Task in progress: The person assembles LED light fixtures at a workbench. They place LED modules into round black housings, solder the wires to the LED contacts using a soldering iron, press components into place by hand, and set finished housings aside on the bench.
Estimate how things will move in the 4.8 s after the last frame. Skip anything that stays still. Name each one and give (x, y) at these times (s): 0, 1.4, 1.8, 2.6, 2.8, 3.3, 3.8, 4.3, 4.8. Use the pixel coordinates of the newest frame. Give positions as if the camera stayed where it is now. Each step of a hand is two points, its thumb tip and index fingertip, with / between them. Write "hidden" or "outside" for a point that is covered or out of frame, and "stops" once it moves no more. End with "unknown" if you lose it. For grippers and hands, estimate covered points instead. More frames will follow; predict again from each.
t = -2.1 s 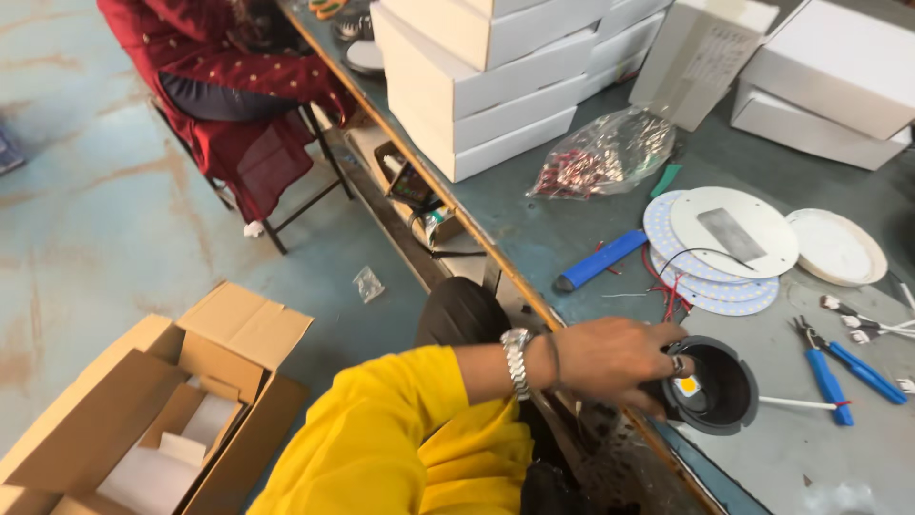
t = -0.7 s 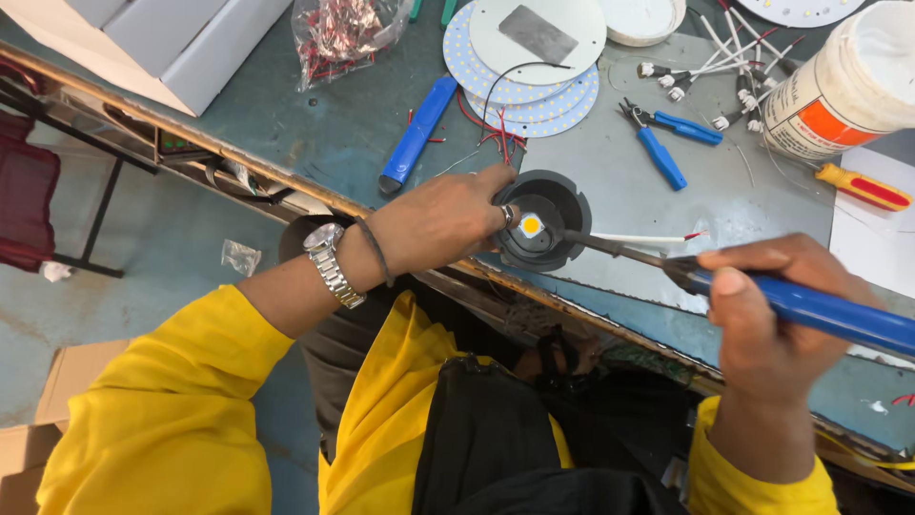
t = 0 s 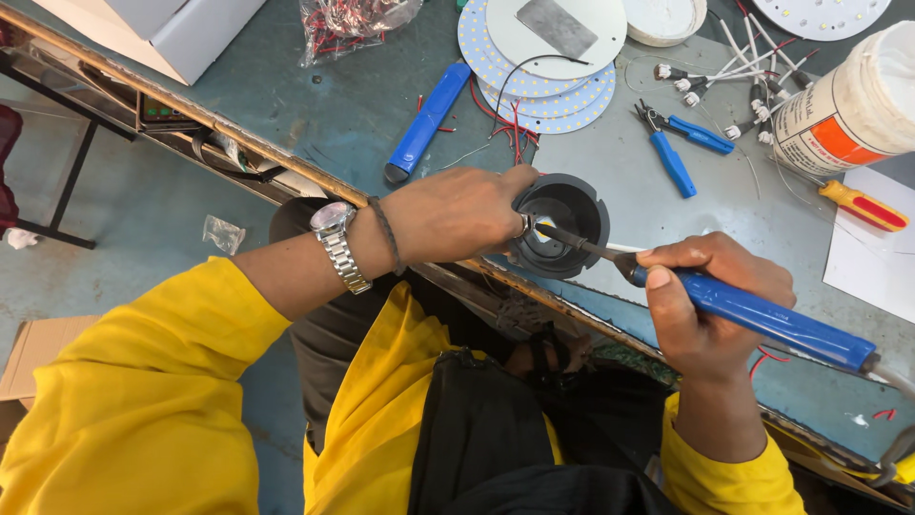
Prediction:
black round LED housing with white cable: (559, 226) (548, 215) (543, 212) (507, 197) (501, 199) (478, 207) (554, 242) (573, 262) (576, 263)
blue-handled soldering iron: (715, 298) (732, 293) (729, 292) (724, 297) (725, 298) (702, 255) (698, 213) (765, 309) (754, 359)
left hand: (503, 245)/(499, 231) (495, 233)/(492, 214) (491, 230)/(495, 209) (461, 177)/(492, 173) (444, 192)/(481, 173) (491, 283)/(450, 222) (524, 309)/(518, 256) (527, 312)/(554, 277) (542, 304)/(564, 269)
right hand: (659, 265)/(658, 262) (689, 260)/(687, 258) (688, 260)/(689, 260) (729, 283)/(726, 282) (740, 285)/(740, 278) (742, 281)/(720, 274) (749, 270)/(730, 272) (801, 327)/(779, 327) (732, 339)/(728, 329)

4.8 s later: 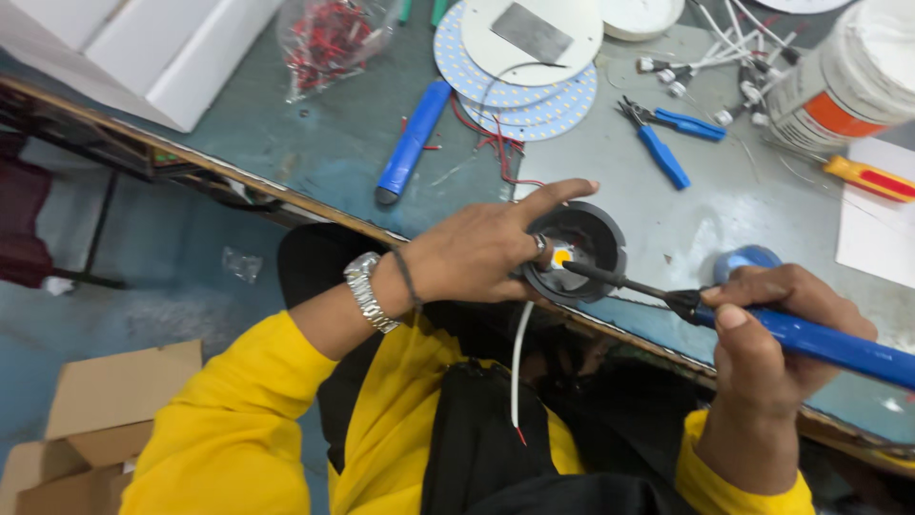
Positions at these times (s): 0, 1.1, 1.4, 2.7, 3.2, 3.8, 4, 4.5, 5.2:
black round LED housing with white cable: (575, 252) (579, 258) (575, 252) (583, 245) (575, 254) (539, 273) (516, 272) (532, 277) (555, 274)
blue-handled soldering iron: (758, 322) (782, 325) (781, 315) (659, 225) (657, 244) outside outside hidden hidden
left hand: (547, 296)/(564, 259) (547, 301)/(546, 260) (546, 303)/(544, 256) (567, 302)/(546, 260) (544, 309)/(534, 260) (519, 332)/(505, 288) (501, 326)/(491, 289) (515, 330)/(502, 291) (537, 331)/(523, 284)
right hand: (733, 305)/(729, 297) (758, 312)/(766, 299) (801, 321)/(801, 299) (607, 264)/(650, 202) (600, 267)/(648, 212) outside outside unknown

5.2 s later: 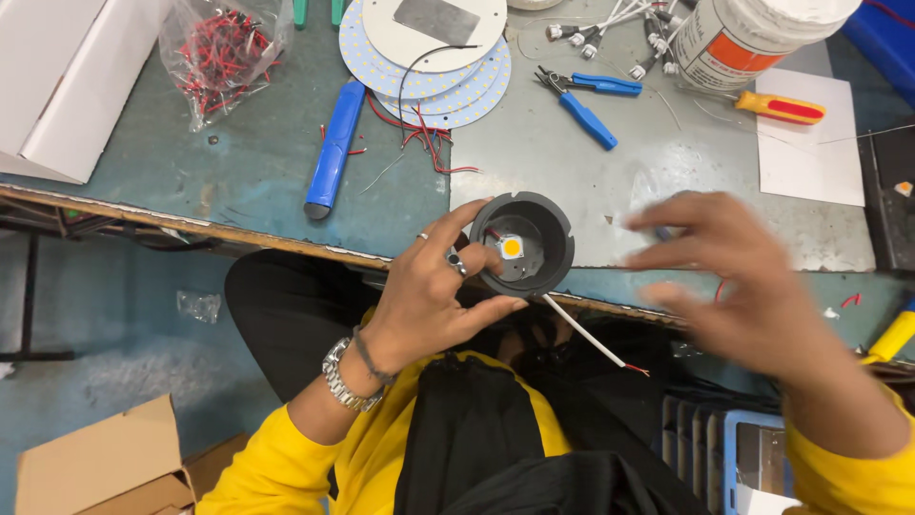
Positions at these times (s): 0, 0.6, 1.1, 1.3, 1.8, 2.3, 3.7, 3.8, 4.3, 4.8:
black round LED housing with white cable: (522, 245) (511, 250) (533, 229) (536, 226) (539, 224) (546, 220) (555, 218) stops
left hand: (516, 305)/(493, 262) (492, 296)/(491, 251) (514, 274)/(516, 228) (515, 271)/(517, 222) (521, 272)/(522, 224) (530, 270)/(511, 235) (538, 284)/(539, 225) (538, 288)/(541, 226) (542, 301)/(553, 222) (543, 298)/(552, 216)
right hand: (658, 296)/(650, 260) (512, 311)/(518, 258) (533, 284)/(533, 237) (533, 277)/(535, 234) (538, 278)/(540, 232) (544, 272)/(549, 229) (552, 270)/(555, 235) stops

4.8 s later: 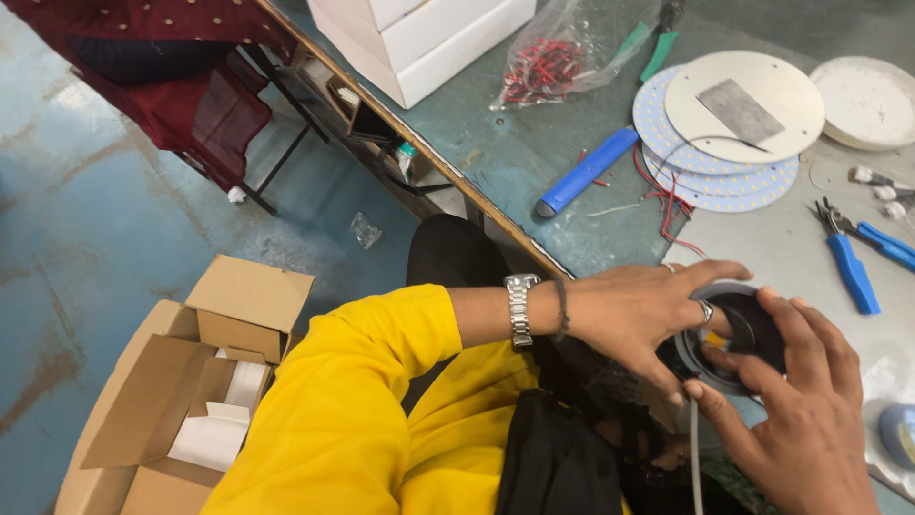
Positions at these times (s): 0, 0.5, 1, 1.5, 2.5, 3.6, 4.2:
black round LED housing with white cable: (731, 338) (739, 348) (721, 343) (740, 326) (784, 319) (740, 315) (768, 302)
left hand: (674, 403)/(729, 336) (662, 391)/(732, 324) (667, 354)/(747, 305) (659, 228)/(677, 213) (654, 258)/(633, 213) (682, 351)/(687, 322) (715, 326)/(730, 304)
right hand: (694, 387)/(717, 355) (695, 403)/(774, 357) (670, 392)/(774, 344) (691, 378)/(816, 319) (720, 365)/(866, 305) (710, 361)/(743, 315) (735, 349)/(761, 300)

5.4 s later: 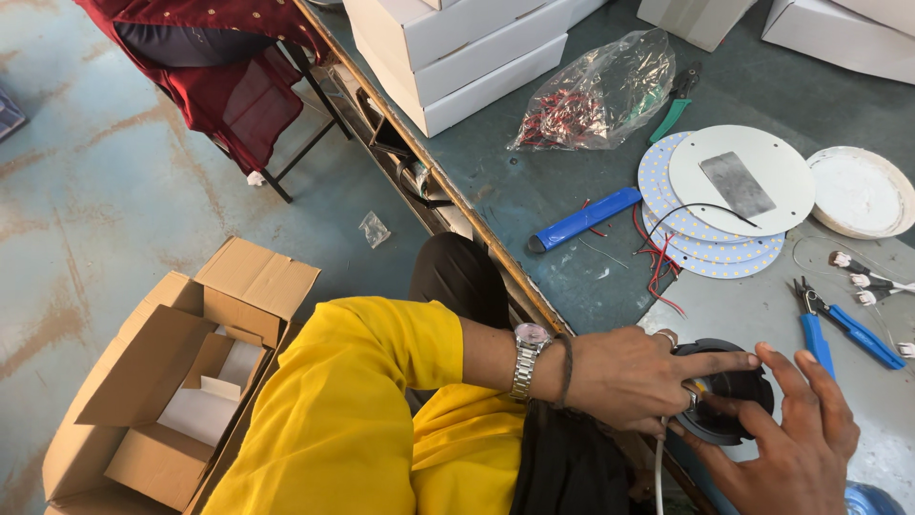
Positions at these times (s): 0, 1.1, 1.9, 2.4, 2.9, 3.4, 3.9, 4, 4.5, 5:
black round LED housing with white cable: (719, 392) (728, 396) (715, 414) (713, 412) (699, 406) (690, 403) (685, 398) (684, 398) (692, 395) (683, 403)
left hand: (662, 434)/(688, 403) (680, 443)/(702, 408) (647, 456)/(728, 403) (673, 458)/(728, 360) (658, 449)/(707, 351) (648, 442)/(696, 340) (653, 434)/(679, 342) (654, 433)/(676, 342) (651, 437)/(702, 352) (657, 446)/(687, 377)
right hand: (692, 430)/(724, 403) (688, 432)/(725, 413) (729, 475)/(768, 467) (685, 469)/(710, 426) (662, 468)/(686, 410) (644, 469)/(678, 409) (619, 457)/(664, 400) (614, 453)/(663, 398) (637, 453)/(687, 399) (634, 447)/(685, 411)

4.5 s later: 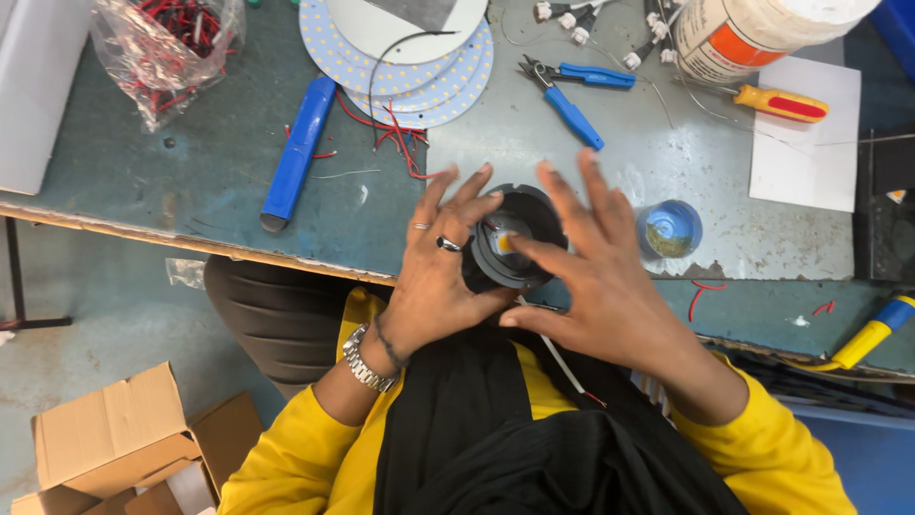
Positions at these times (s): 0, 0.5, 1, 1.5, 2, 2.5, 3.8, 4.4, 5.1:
black round LED housing with white cable: (515, 237) (515, 247) (510, 251) (513, 242) (535, 203) (505, 174) (505, 166) (521, 160) (521, 162)
black round LED housing with white cable: hidden hidden hidden hidden outside outside (61, 310) (120, 285) (163, 247)
left hand: (515, 291)/(491, 201) (524, 290)/(497, 232) (512, 289)/(492, 246) (514, 286)/(492, 236) (482, 266)/(448, 241) (395, 243)/(386, 234) outside (6, 307)/(78, 259) (66, 274)/(122, 231)
right hand: (507, 322)/(514, 244) (504, 317)/(520, 253) (498, 296)/(522, 260) (505, 297)/(534, 227) (537, 245)/(603, 143) (525, 204)/(565, 105) (519, 208)/(560, 121) (536, 209)/(604, 116) (573, 170)/(621, 139)

